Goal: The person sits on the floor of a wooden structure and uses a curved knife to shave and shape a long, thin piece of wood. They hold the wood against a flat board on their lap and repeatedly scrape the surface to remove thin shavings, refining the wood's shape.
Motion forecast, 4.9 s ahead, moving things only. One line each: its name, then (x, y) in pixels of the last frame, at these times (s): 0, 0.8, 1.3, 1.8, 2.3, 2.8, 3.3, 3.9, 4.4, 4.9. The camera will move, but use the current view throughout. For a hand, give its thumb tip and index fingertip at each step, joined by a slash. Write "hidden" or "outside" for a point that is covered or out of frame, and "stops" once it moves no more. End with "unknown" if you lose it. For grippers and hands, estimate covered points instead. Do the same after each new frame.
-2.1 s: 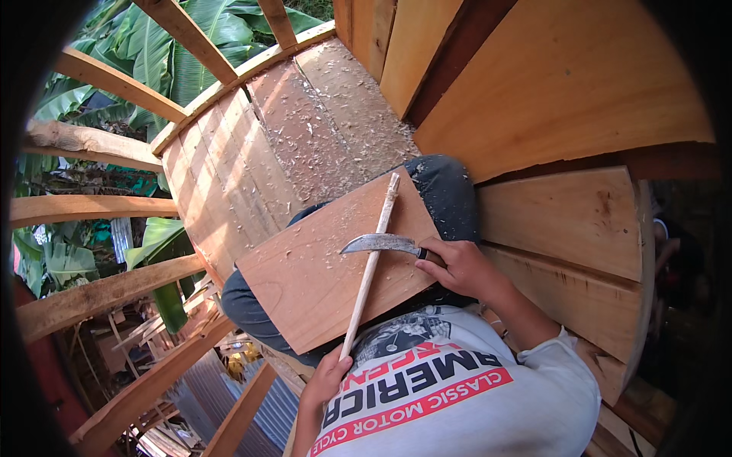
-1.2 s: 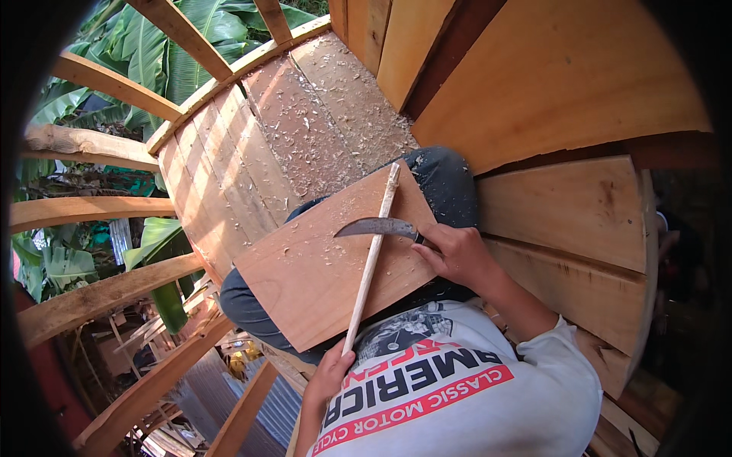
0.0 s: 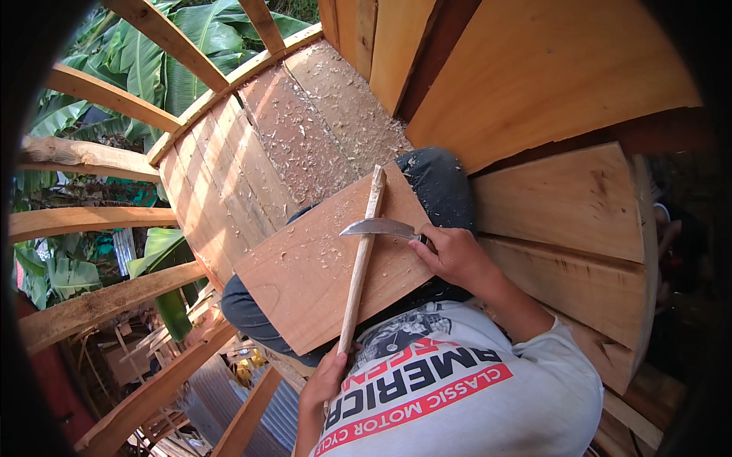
curved knife with dark handle: (395, 228) (412, 181) (388, 207) (372, 221) (356, 162) (343, 158) (330, 225) (340, 206) (328, 235) (322, 242)
long thin piece of pale wood: (360, 267) (358, 272) (359, 271) (357, 268) (323, 255) (306, 256) (309, 261) (321, 260) (314, 266) (313, 271)
left hand: (344, 351)/(358, 345) (338, 350)/(363, 355) (339, 351)/(362, 356) (342, 361)/(350, 358) (336, 362)/(313, 356) (325, 369)/(303, 364) (329, 366)/(305, 359) (342, 369)/(319, 364) stops
right hand: (413, 244)/(426, 241) (421, 191)/(449, 196) (395, 217)/(430, 214) (384, 235)/(409, 233) (364, 177)/(408, 175) (345, 206)/(392, 196) (345, 233)/(391, 217) (354, 215)/(397, 202) (342, 247)/(386, 228) (338, 247)/(377, 225)

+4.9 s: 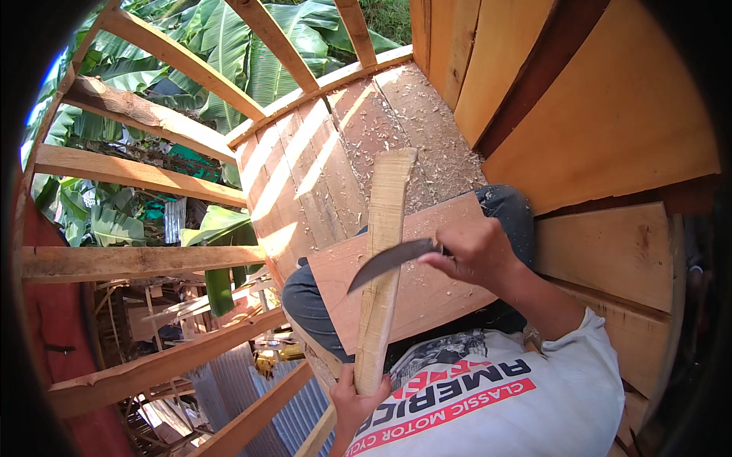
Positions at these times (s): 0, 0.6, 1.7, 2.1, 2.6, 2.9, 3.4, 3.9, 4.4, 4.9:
curved knife with dark handle: (405, 251) (409, 236) (400, 218) (400, 242) (398, 237) (418, 162) (465, 105) (420, 198) (463, 148) (500, 133)
long thin piece of pale wood: (382, 278) (383, 271) (384, 268) (380, 267) (375, 267) (385, 265) (384, 267) (388, 261) (405, 265) (404, 264)
left hand: (387, 379)/(364, 369) (388, 371)/(366, 361) (389, 374)/(365, 359) (388, 370)/(366, 357) (388, 369)/(366, 357) (390, 371)/(368, 358) (390, 373)/(369, 363) (390, 363)/(370, 352) (393, 368)/(373, 358) (394, 368)/(375, 360)
right hand: (420, 258)/(456, 247) (426, 224)/(454, 220) (411, 226)/(441, 215) (413, 237)/(443, 222) (415, 222)/(443, 214) (428, 173)/(454, 181) (455, 155)/(472, 169) (436, 204)/(461, 210) (472, 173)/(485, 186) (499, 158)/(511, 180)

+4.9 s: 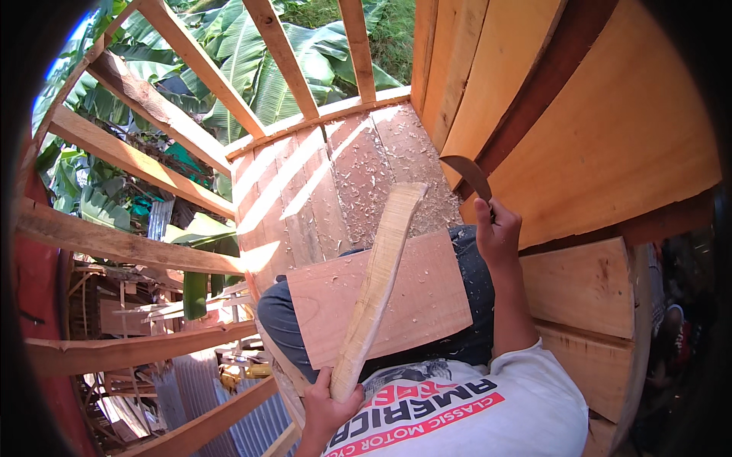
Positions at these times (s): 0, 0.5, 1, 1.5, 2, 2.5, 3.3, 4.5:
curved knife with dark handle: (475, 176) (442, 200) (445, 207) (433, 253) (456, 242) (461, 194) (438, 200) (425, 264)
long thin piece of pale wood: (376, 289) (386, 289) (362, 292) (418, 257) (416, 255) (383, 232) (389, 241) (372, 313)
left hand: (358, 385)/(340, 376) (369, 389)/(350, 373) (356, 390)/(341, 380) (400, 346)/(396, 330) (371, 346)/(352, 338) (352, 345)/(333, 340) (354, 345)/(335, 337) (357, 390)/(337, 385)
right hand: (471, 198)/(481, 219) (447, 218)/(468, 232) (448, 225)/(465, 241) (417, 279)/(426, 290) (471, 254)/(479, 254) (476, 224)/(484, 234) (453, 213)/(464, 219) (429, 288)/(441, 286)

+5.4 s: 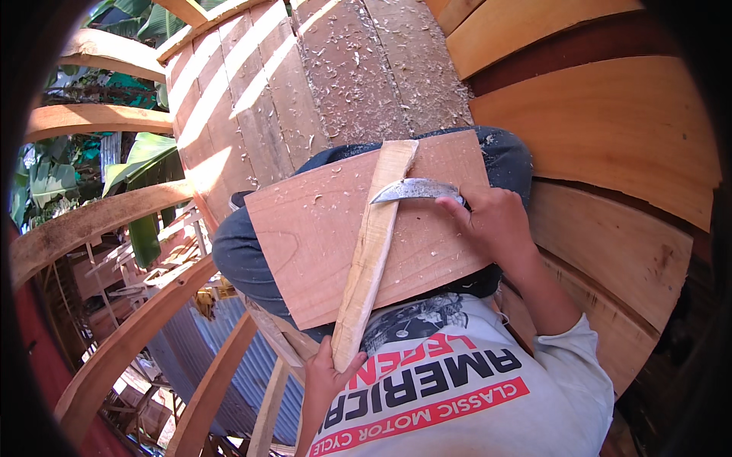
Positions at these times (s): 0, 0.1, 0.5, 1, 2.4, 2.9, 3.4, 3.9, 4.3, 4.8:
curved knife with dark handle: (426, 189) (435, 175) (421, 197) (416, 214) (418, 200) (426, 169) (425, 171) (418, 172) (405, 203) (473, 135)
left hand: (365, 353)/(342, 345) (366, 353)/(342, 345) (365, 352)/(342, 344) (365, 351)/(345, 341) (363, 349)/(352, 335) stops
right hand: (438, 205)/(466, 205) (448, 191)/(476, 197) (434, 212)/(463, 209) (428, 226)/(460, 225) (428, 208)/(463, 204) (434, 184)/(469, 184) (436, 186)/(467, 188) (432, 196)/(464, 196) (416, 223)/(444, 216) (486, 158)/(500, 178)

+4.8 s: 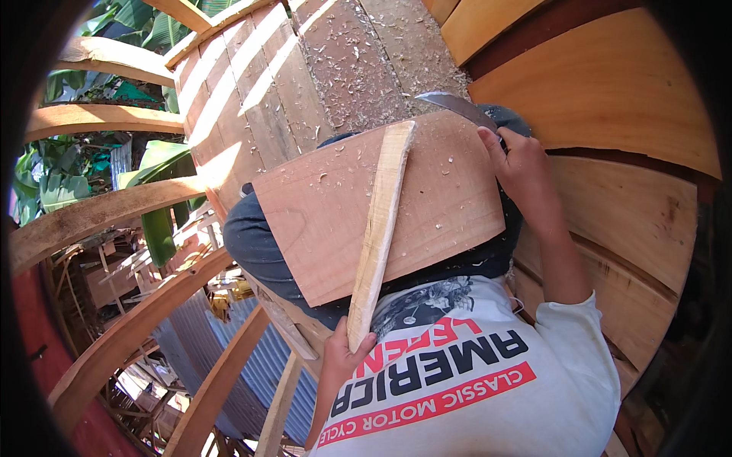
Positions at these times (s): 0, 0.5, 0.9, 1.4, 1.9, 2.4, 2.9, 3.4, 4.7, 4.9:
curved knife with dark handle: (468, 110) (433, 162) (473, 160) (480, 169) (473, 170) (496, 100) (452, 154) (439, 174) (434, 189) (492, 127)
long thin piece of pale wood: (379, 234) (379, 227) (402, 200) (435, 207) (432, 189) (428, 193) (405, 202) (413, 191) (409, 191) (442, 207)
left hand: (374, 333)/(361, 322) (371, 333)/(365, 313) (379, 337)/(378, 319) (430, 285)/(428, 280) (425, 275)/(419, 274) (420, 283)/(413, 280) (406, 285)/(398, 283) (408, 284)/(401, 280) (408, 281)/(398, 274) (422, 297)/(417, 287)
right hand: (481, 129)/(499, 151) (437, 185)/(456, 190) (439, 210)/(432, 179) (470, 208)/(473, 201) (498, 156)/(507, 162) (512, 108)/(518, 116) (482, 134)/(489, 139) (466, 153)/(478, 160) (458, 170)/(467, 177) (500, 124)/(510, 138)

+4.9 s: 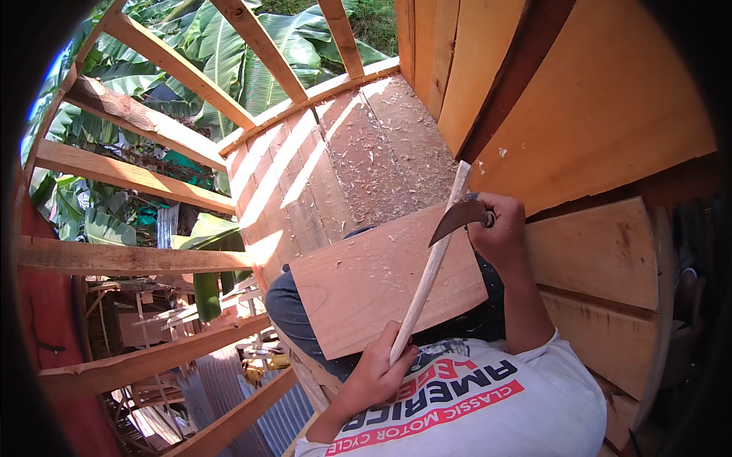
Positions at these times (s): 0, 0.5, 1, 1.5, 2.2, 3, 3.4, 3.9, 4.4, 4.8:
curved knife with dark handle: (462, 214) (447, 204) (441, 227) (449, 231) (444, 232) (431, 225) (448, 226) (519, 160) (507, 163) (484, 193)
long thin piece of pale wood: (427, 281) (411, 277) (383, 272) (272, 227) (343, 192) (299, 203) (262, 223) (317, 214) (399, 274) (399, 238)
left hand: (411, 350)/(408, 342) (404, 343)/(397, 338) (388, 330)/(381, 323) (300, 223)/(298, 223) (403, 256)/(398, 229) (355, 273)/(357, 268) (377, 246)/(392, 241) (361, 310)/(346, 290) (330, 348)/(327, 338) (365, 335)/(357, 329)
right hand: (467, 210)/(477, 219) (452, 210)/(462, 215) (435, 232)/(442, 238) (438, 265)/(442, 261) (420, 292)/(411, 273) (406, 278)/(403, 270) (425, 268)/(418, 264) (481, 195)/(476, 202) (461, 224)/(462, 209) (460, 205)/(456, 191)

